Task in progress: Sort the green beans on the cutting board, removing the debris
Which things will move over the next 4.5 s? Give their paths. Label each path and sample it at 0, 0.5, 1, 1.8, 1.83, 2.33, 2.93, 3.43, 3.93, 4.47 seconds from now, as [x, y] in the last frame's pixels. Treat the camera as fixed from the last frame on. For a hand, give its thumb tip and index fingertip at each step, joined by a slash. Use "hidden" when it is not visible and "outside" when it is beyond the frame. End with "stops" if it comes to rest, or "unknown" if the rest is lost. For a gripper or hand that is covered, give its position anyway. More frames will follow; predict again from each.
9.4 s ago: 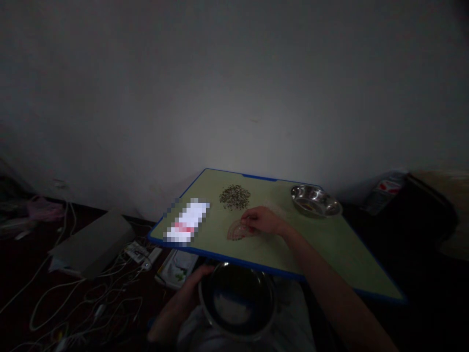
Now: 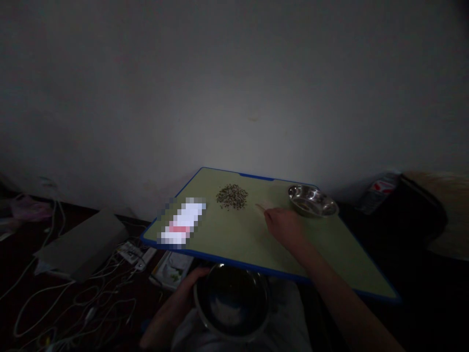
clear pink plastic protractor: [262, 209] [247, 215] [253, 215] [253, 213] [253, 212] [265, 211] [283, 219] [273, 213] [270, 206] [262, 191]
left hand: [210, 269]/[215, 275] [211, 268]/[218, 274] [210, 268]/[218, 273] [213, 268]/[219, 273] [213, 269]/[219, 272] [214, 269]/[218, 274] [209, 269]/[215, 274] [211, 270]/[215, 276] [208, 263]/[215, 264] [211, 251]/[216, 251]
right hand: [266, 215]/[268, 219] [253, 220]/[254, 223] [252, 208]/[256, 218] [254, 207]/[253, 216] [254, 207]/[253, 216] [268, 206]/[266, 213] [288, 215]/[289, 222] [280, 209]/[277, 210] [277, 202]/[276, 207] [269, 193]/[267, 194]

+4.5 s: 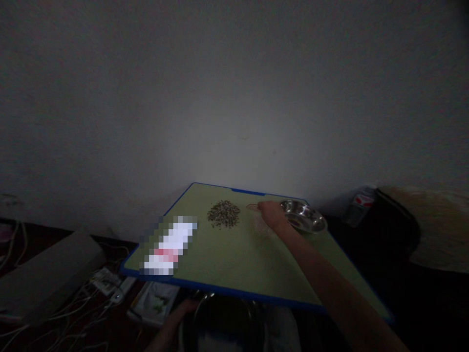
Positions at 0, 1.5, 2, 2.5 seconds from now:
clear pink plastic protractor: [254, 207] [258, 228] [292, 217] [321, 227]
steel bowl with green beans: [224, 328] [217, 340] outside [273, 310]
left hand: [201, 276]/[208, 276] [201, 286]/[207, 284] [211, 308]/[213, 306] [242, 282]/[246, 292]
right hand: [261, 209]/[259, 210] [261, 223]/[257, 221] [299, 215]/[298, 215] [318, 221]/[316, 228]

